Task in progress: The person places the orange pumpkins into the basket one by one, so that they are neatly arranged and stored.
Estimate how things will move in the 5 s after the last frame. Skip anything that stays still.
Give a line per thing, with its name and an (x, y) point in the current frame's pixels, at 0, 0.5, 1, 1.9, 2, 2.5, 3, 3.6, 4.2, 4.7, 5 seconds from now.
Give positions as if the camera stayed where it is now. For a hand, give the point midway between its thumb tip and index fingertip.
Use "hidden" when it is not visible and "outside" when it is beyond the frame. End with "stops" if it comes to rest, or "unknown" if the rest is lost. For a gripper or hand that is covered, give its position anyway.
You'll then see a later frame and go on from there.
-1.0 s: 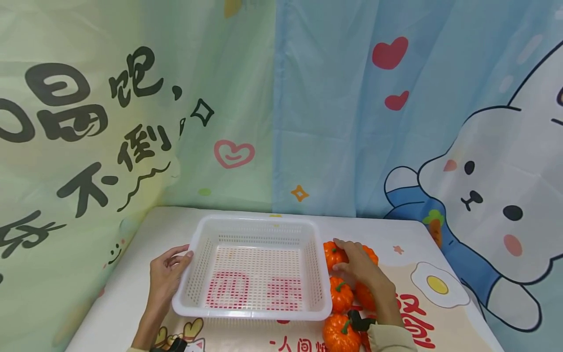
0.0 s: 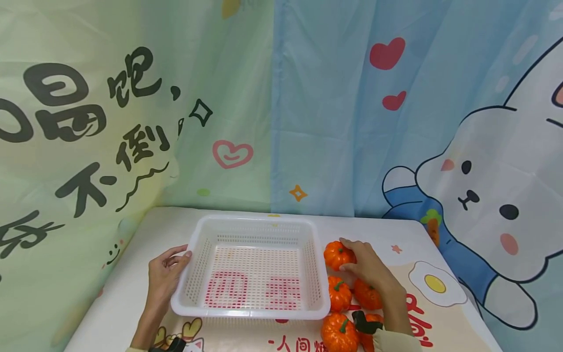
small orange pumpkin: (339, 256) (342, 257) (344, 258) (347, 256) (347, 255) (346, 255) (345, 255) (340, 254) (337, 253) (330, 255) (325, 256)
right hand: (344, 251) (348, 252) (350, 253) (352, 251) (352, 251) (351, 250) (350, 250) (345, 249) (342, 250) (335, 250) (331, 251)

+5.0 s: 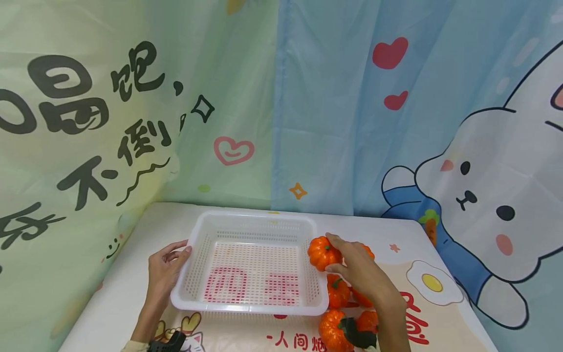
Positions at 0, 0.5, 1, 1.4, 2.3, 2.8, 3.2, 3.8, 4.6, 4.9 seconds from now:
small orange pumpkin: (325, 253) (318, 255) (313, 256) (307, 257) (295, 262) (287, 265) (284, 267) (276, 270) (267, 274) (263, 278)
right hand: (330, 249) (325, 251) (320, 252) (315, 252) (301, 257) (295, 260) (290, 262) (284, 265) (275, 268) (271, 274)

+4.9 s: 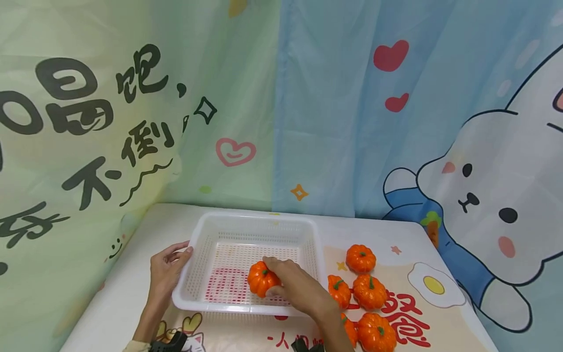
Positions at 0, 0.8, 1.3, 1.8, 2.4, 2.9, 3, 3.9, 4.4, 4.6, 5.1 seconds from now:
small orange pumpkin: (264, 279) (252, 282) (245, 283) (237, 284) (232, 285) (230, 286) (228, 286) (222, 287) (218, 286) (217, 287) (213, 288)
right hand: (272, 274) (260, 276) (254, 277) (247, 279) (242, 280) (239, 280) (238, 280) (232, 281) (229, 282) (228, 283) (225, 287)

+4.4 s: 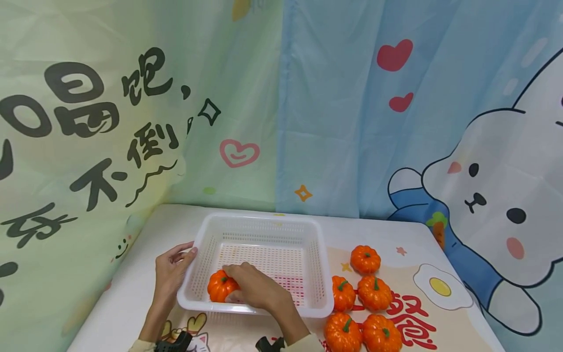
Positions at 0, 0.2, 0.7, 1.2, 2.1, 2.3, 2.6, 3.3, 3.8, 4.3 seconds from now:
right hand: (233, 282) (232, 284) (229, 287) (228, 284) (230, 282) (232, 282) (235, 278) (253, 265) (267, 258) (275, 253)

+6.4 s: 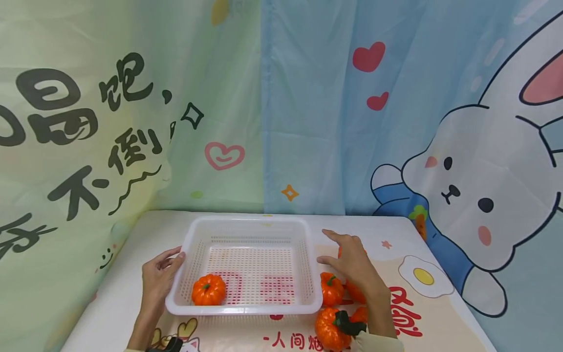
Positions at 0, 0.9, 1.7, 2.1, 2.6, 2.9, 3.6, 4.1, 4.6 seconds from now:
right hand: (327, 242) (344, 245) (349, 248) (352, 248) (356, 248) stops

